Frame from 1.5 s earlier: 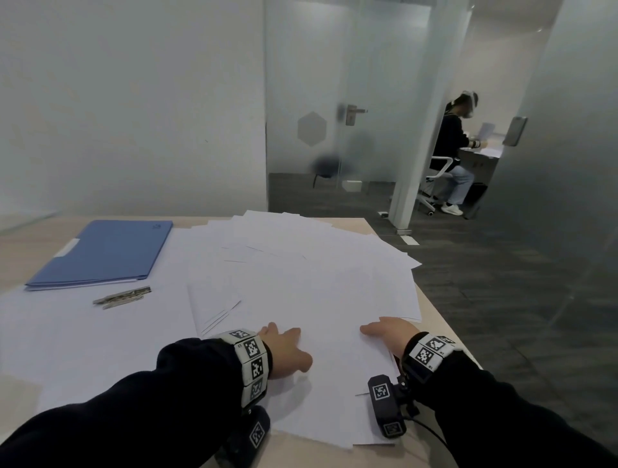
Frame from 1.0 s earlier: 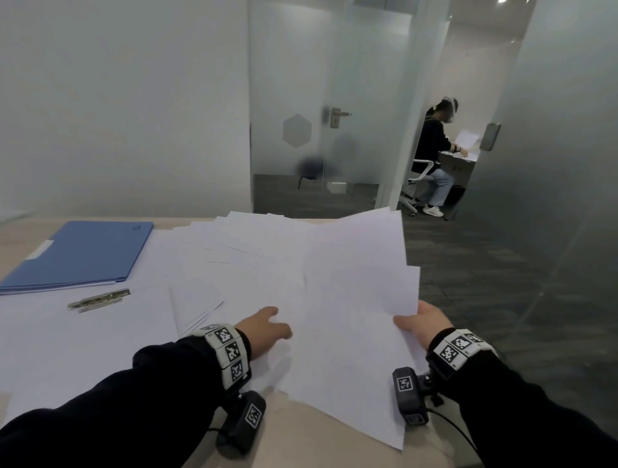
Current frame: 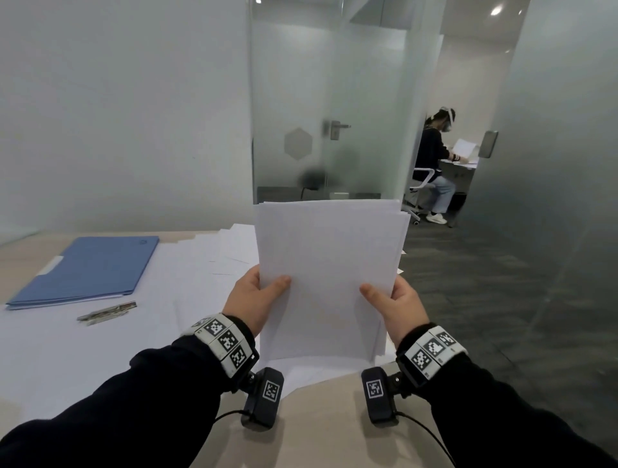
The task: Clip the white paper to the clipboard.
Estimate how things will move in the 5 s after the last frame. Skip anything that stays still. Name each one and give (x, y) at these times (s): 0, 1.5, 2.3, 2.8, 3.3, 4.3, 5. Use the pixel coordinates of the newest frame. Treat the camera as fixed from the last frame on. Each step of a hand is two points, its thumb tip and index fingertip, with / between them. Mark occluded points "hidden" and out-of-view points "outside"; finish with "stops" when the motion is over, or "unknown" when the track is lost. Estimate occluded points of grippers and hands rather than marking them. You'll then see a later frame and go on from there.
stack of white paper: (328, 280) (295, 293) (295, 293) (292, 293) (293, 291) (268, 322) (264, 319)
fanned bunch of white sheets: hidden (362, 283) (353, 265) (366, 282) (372, 265) (411, 207) (372, 199)
left hand: (291, 276)/(287, 268) (269, 306)/(272, 299) (267, 308)/(272, 300) (264, 307)/(268, 300) (261, 308)/(266, 301) (215, 331)/(223, 333) (205, 334)/(205, 327)
right hand: (363, 286)/(366, 275) (381, 280)/(388, 286) (362, 267)/(368, 272) (375, 280)/(380, 284) (390, 280)/(392, 284) (470, 237)/(472, 250) (454, 173)/(449, 179)

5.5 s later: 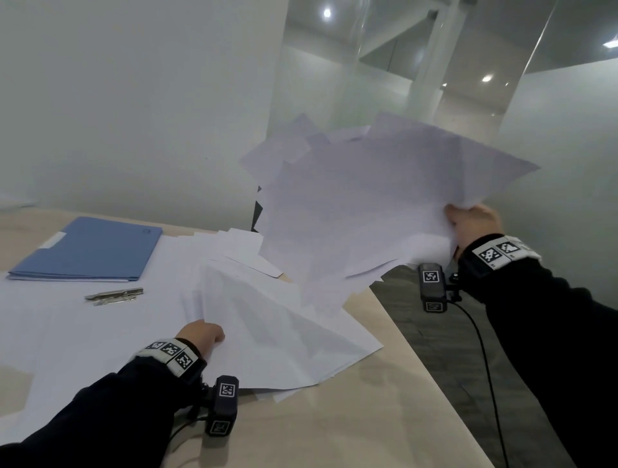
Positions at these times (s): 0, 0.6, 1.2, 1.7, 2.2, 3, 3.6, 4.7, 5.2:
stack of white paper: (275, 328) (252, 332) (263, 337) (260, 320) (251, 311) (207, 264) (230, 205) (299, 286) (299, 290)
fanned bunch of white sheets: (372, 198) (335, 326) (332, 349) (370, 330) (406, 307) (357, 334) (343, 356) (348, 403) (348, 403)
left hand: (213, 320)/(216, 314) (221, 335)/(207, 335) (237, 336)/(226, 334) (218, 334)/(213, 327) (207, 325)/(199, 321) (173, 286)/(165, 279) (186, 242)/(185, 226) (274, 284)/(268, 280) (274, 288)/(266, 275)
right hand: (440, 206)/(441, 219) (355, 337)/(359, 340) (359, 359)/(355, 352) (406, 330)/(404, 324) (431, 332)/(433, 332) (386, 346)/(392, 342) (372, 321)/(377, 319) (328, 275)/(331, 267) (331, 284)/(340, 269)

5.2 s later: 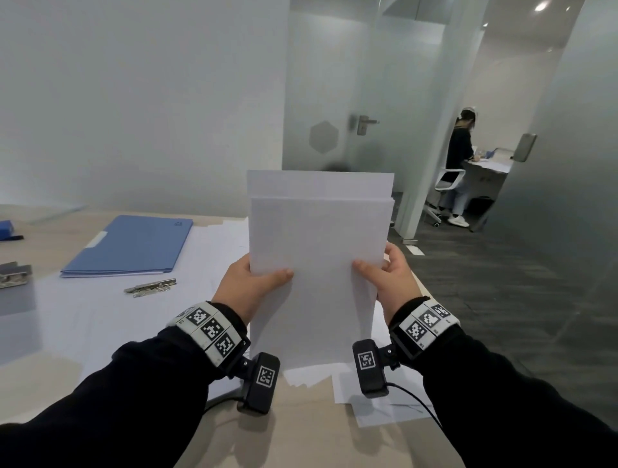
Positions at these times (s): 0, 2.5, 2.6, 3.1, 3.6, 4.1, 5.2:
stack of white paper: (319, 273) (262, 326) (260, 326) (265, 324) (262, 332) (262, 332) (277, 330)
fanned bunch of white sheets: (381, 391) (369, 314) (359, 324) (376, 312) (371, 268) (328, 227) hidden
left hand: (293, 272)/(285, 259) (248, 332)/(230, 318) (258, 329)/(235, 317) (239, 340)/(226, 322) (256, 274)/(242, 278) (282, 234)/(276, 213) (229, 314)/(224, 305)
right hand: (355, 264)/(365, 247) (407, 315)/(413, 316) (403, 325)/(408, 324) (428, 301)/(427, 299) (408, 287)/(408, 284) (374, 253)/(373, 235) (327, 319)/(335, 299)

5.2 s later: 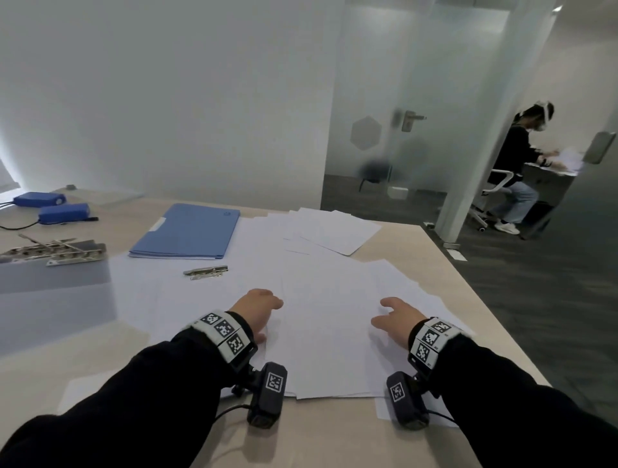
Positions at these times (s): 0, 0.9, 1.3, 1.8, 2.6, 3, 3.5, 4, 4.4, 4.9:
stack of white paper: (326, 323) (342, 305) (375, 260) (389, 282) (387, 280) (394, 281) (401, 280) (398, 281) (390, 282) (347, 248)
left hand: (280, 303)/(273, 294) (317, 293)/(317, 285) (337, 257)/(329, 245) (341, 267)/(328, 245) (342, 260)/(339, 251) (344, 274)/(344, 255) (354, 216)/(349, 199) (356, 209)/(357, 201) (354, 245)/(348, 235) (294, 222)/(293, 210)
right hand: (374, 317)/(382, 298) (378, 306)/(392, 292) (412, 270)/(412, 259) (427, 273)/(435, 258) (421, 277)/(422, 260) (429, 277)/(430, 261) (437, 261)/(441, 247) (418, 319)/(412, 303) (403, 348)/(400, 340) (398, 300)/(391, 307)

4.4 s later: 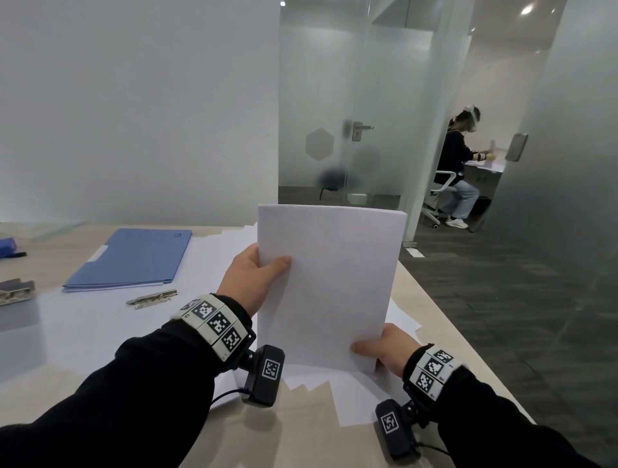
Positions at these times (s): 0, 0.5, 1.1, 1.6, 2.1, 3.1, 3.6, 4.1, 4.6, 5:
stack of white paper: (325, 288) (279, 260) (121, 322) (6, 349) outside outside outside outside outside outside
translucent clipboard folder: (12, 402) (12, 402) (12, 402) outside (7, 427) (14, 432) (5, 434) outside outside outside
left hand: (291, 256)/(286, 247) (230, 239)/(229, 228) (29, 314)/(31, 306) outside outside outside outside outside outside outside
right hand: (350, 349)/(348, 342) (335, 304)/(332, 312) (200, 319)/(197, 335) (80, 347)/(82, 366) (50, 373)/(60, 391) (37, 404)/(60, 420) (28, 404)/(86, 400) (46, 384)/(69, 394) (63, 366)/(78, 376) (69, 356)/(73, 365)

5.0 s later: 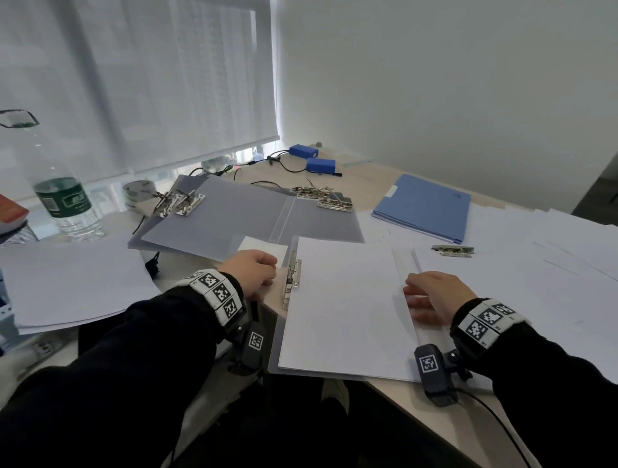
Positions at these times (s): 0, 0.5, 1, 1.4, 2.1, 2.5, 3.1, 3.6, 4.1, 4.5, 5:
stack of white paper: (348, 306) (348, 306) (348, 306) (348, 306) (348, 306) (348, 306) (409, 291) (475, 299) (488, 314) (491, 305) (470, 252)
translucent clipboard folder: (343, 309) (343, 309) (343, 309) (343, 309) (343, 309) (341, 308) (417, 294) (483, 300) (497, 316) (499, 306) (477, 252)
left hand: (272, 274)/(279, 264) (280, 272)/(294, 247) (288, 261)/(290, 266) (292, 276)/(289, 280) (297, 294)/(289, 276) (284, 309)/(267, 326) (373, 243)/(386, 234) (501, 308)/(477, 283) (454, 309)/(448, 307) (480, 331)/(475, 286) (440, 276)/(451, 240)
right hand: (407, 277)/(405, 285) (413, 277)/(409, 282) (413, 278)/(409, 281) (414, 278)/(409, 282) (414, 279)/(409, 282) (414, 279)/(410, 283) (472, 247)/(437, 264) outside/(609, 294) (592, 332)/(585, 342) (591, 334)/(585, 337) (546, 297)/(536, 289)

